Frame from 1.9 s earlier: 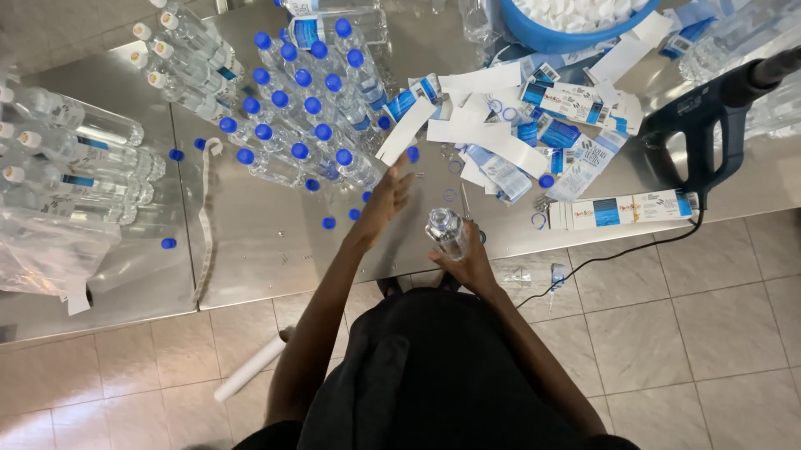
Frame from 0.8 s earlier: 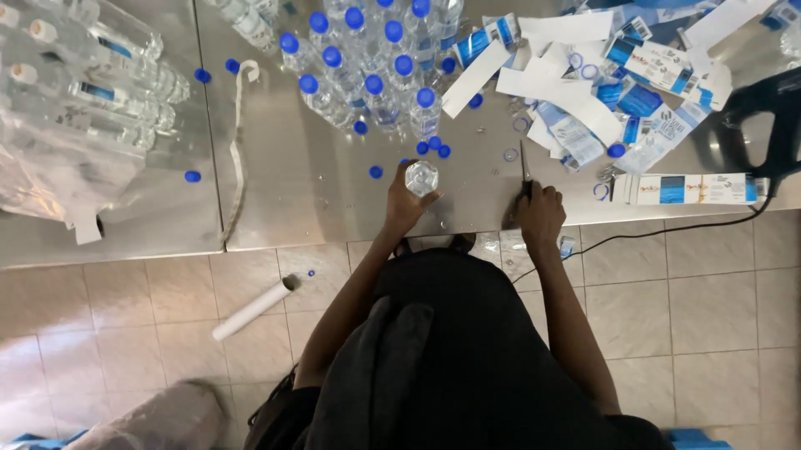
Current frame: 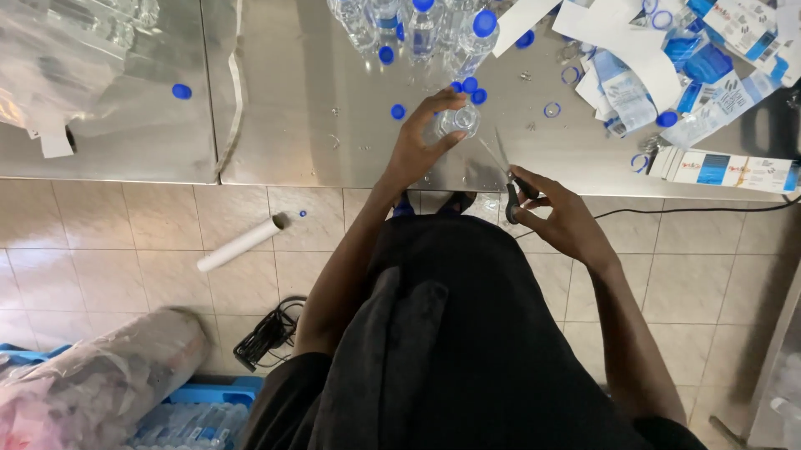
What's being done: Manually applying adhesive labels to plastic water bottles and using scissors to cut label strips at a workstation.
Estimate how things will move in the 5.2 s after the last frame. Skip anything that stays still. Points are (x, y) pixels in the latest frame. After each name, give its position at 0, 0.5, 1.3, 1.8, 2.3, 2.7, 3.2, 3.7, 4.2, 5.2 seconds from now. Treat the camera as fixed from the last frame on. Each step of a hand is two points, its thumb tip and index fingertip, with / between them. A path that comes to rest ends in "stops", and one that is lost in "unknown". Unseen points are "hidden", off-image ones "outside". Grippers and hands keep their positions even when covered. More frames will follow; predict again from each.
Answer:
black-handled scissors: (511, 177) (509, 174) (513, 166) (516, 164) (514, 164) (518, 164) (512, 122) (521, 103) (519, 133) (497, 153)
left hand: (466, 134)/(464, 103) (457, 127)/(462, 104) (459, 128)/(464, 107) (458, 127)/(468, 104) (455, 126)/(470, 105) (456, 127)/(470, 106) (458, 124)/(476, 106) (453, 124)/(477, 116) (452, 125)/(478, 121) (477, 138)/(456, 94)
right hand: (513, 214)/(512, 167) (515, 205)/(508, 162) (526, 202)/(511, 158) (528, 198)/(513, 157) (527, 199)/(512, 155) (534, 194)/(516, 153) (530, 144)/(512, 115) (544, 44)/(516, 52) (550, 134)/(510, 128) (522, 167)/(492, 149)

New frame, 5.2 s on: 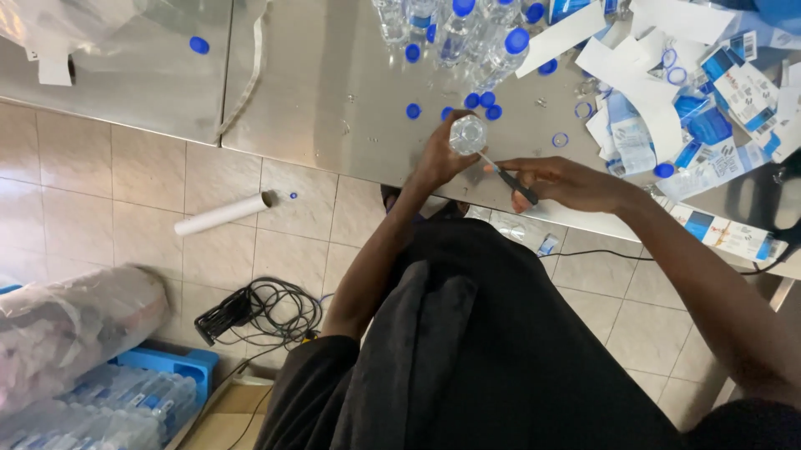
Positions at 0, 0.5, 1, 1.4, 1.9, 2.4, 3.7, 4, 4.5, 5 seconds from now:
black-handled scissors: (503, 175) (472, 172) (473, 192) (463, 176) (460, 179) (446, 181) (455, 159) (448, 167) (523, 149) (555, 144)
left hand: (486, 156)/(473, 111) (473, 162)/(473, 118) (469, 163)/(476, 122) (465, 167)/(476, 127) (470, 168)/(480, 130) (468, 159)/(471, 123) (479, 159)/(475, 110) (482, 156)/(479, 123) (479, 155)/(467, 111) (461, 149)/(465, 119)
right hand: (525, 193)/(499, 170) (478, 192)/(464, 193) (482, 217)/(466, 181) (467, 193)/(450, 176) (464, 200)/(451, 193) (441, 204)/(440, 183) (452, 178)/(442, 174) (446, 189)/(444, 174) (515, 176)/(531, 146) (558, 164)/(565, 166)

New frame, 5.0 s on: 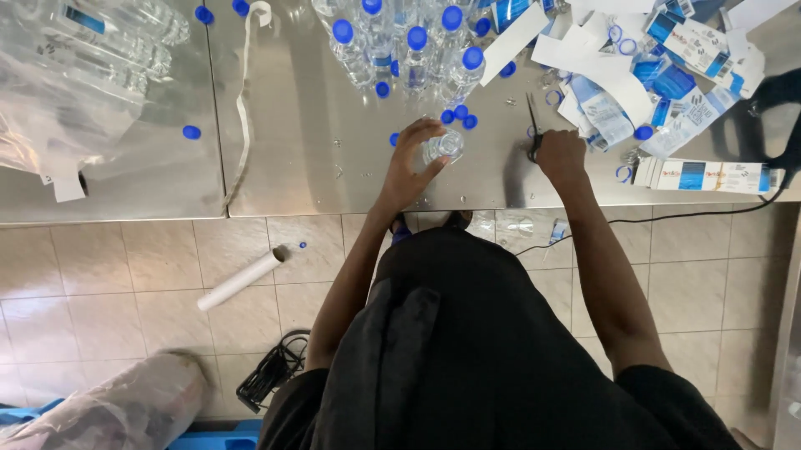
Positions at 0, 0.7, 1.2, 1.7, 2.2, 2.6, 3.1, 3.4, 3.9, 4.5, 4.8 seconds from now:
white bottle cap: hidden hidden hidden hidden outside outside (498, 112) (454, 127) (438, 137) stops
left hand: (448, 158)/(444, 130) (463, 168)/(439, 115) (420, 193)/(392, 164) (432, 212)/(404, 191) (405, 220)/(385, 200) (434, 188)/(432, 172) (451, 160)/(428, 117) (450, 167)/(437, 124) (447, 167)/(436, 126) (441, 156)/(444, 132) (447, 164)/(427, 116)
right hand: (543, 148)/(550, 148) (490, 127)/(490, 117) outside outside outside outside (494, 128)/(486, 103) (443, 143)/(446, 113) (431, 150)/(428, 120) (440, 149)/(436, 125) (441, 137)/(432, 129)

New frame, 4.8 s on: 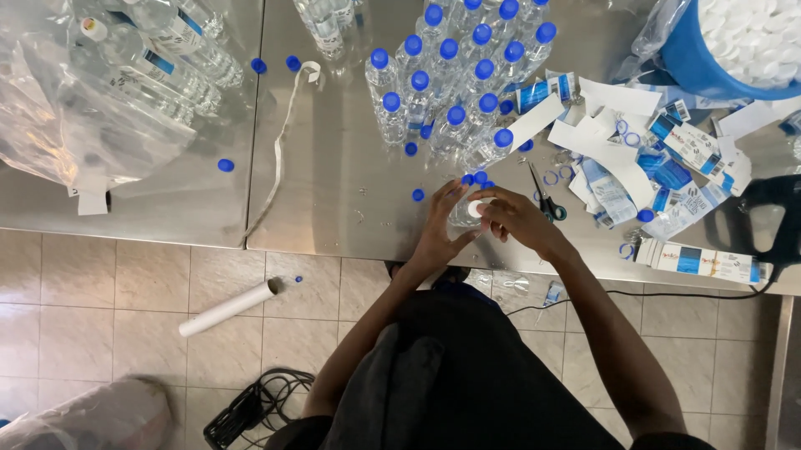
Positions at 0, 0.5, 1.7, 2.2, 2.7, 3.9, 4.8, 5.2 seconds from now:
clear plastic water bottle: (466, 215) (468, 211) (441, 260) (389, 351) (450, 260) (452, 222) (469, 225) (463, 218)
white bottle cap: (477, 209) (478, 210) (473, 254) (447, 352) (497, 278) (464, 220) (473, 181) (461, 180)
left hand: (480, 230)/(467, 185) (485, 225)/(470, 183) (437, 290)/(455, 230) (366, 355)/(446, 390) (466, 255)/(476, 245) (437, 257)/(418, 216) (426, 258)/(424, 254) (507, 213)/(523, 225)
right hand: (480, 206)/(470, 197) (480, 207)/(469, 196) (505, 254)/(467, 254) (441, 378)/(449, 342) (486, 271)/(508, 284) (444, 234)/(467, 206) (460, 207)/(481, 216) (511, 217)/(513, 193)

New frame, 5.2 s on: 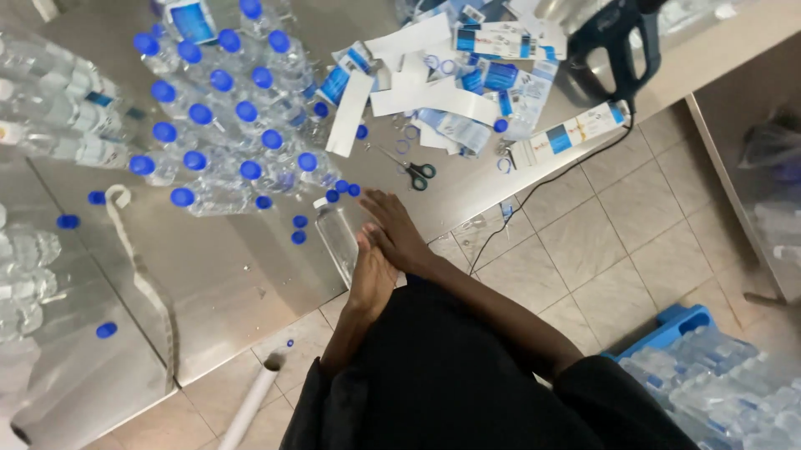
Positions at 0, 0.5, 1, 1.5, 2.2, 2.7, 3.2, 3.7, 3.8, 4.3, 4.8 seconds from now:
blue and white adhesive label: hidden (506, 44) (516, 35) (454, 152) (442, 170) (458, 204) (427, 227) (428, 251) (432, 231) (427, 221) (410, 251)
blue and white adhesive label: hidden hidden (504, 31) (458, 124) (504, 21) stops
left hand: (355, 226)/(390, 215) (417, 242)/(423, 243) (434, 221)/(426, 220) (426, 141)/(413, 132) (429, 181)/(411, 168) (440, 208)/(428, 198) (413, 221)/(402, 212) (393, 225)/(395, 196) (416, 244)/(400, 198) (397, 230)/(388, 211) (397, 250)/(391, 239)
right hand: (365, 224)/(357, 198) (498, 57)/(486, 39) (504, 49)/(507, 43) (481, 130)/(481, 120) (440, 186)/(445, 148) (445, 218)/(448, 186) (419, 236)/(418, 216) (410, 231)/(409, 197) (452, 189)/(462, 182) (437, 220)/(444, 203) (407, 252)/(406, 239)

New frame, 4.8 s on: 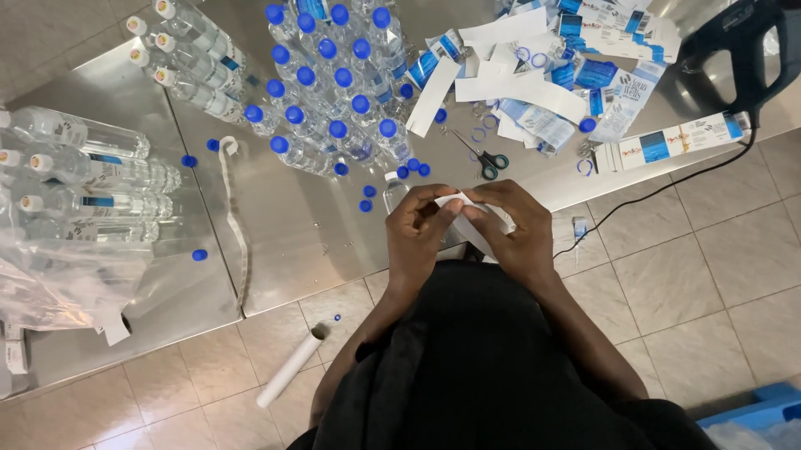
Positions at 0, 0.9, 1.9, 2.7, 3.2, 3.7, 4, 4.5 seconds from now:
blue and white adhesive label: (468, 206) (459, 216) (588, 168) (765, 144) (662, 161) (417, 181) (384, 210) (402, 250)
white label backing strip: hidden hidden hidden (551, 82) (589, 62) stops
left hand: (455, 204)/(451, 193) (455, 188)/(442, 155) (539, 181)/(539, 163) (502, 69)/(501, 68) (571, 165)/(567, 150) (401, 215)/(389, 196) (365, 231)/(357, 214) (351, 227)/(335, 197)
right hand: (465, 207)/(466, 194) (542, 203)/(529, 197) (559, 181)/(553, 173) outside (678, 173)/(675, 168) (435, 236)/(428, 222) (426, 214)/(424, 209) (422, 232)/(422, 224)

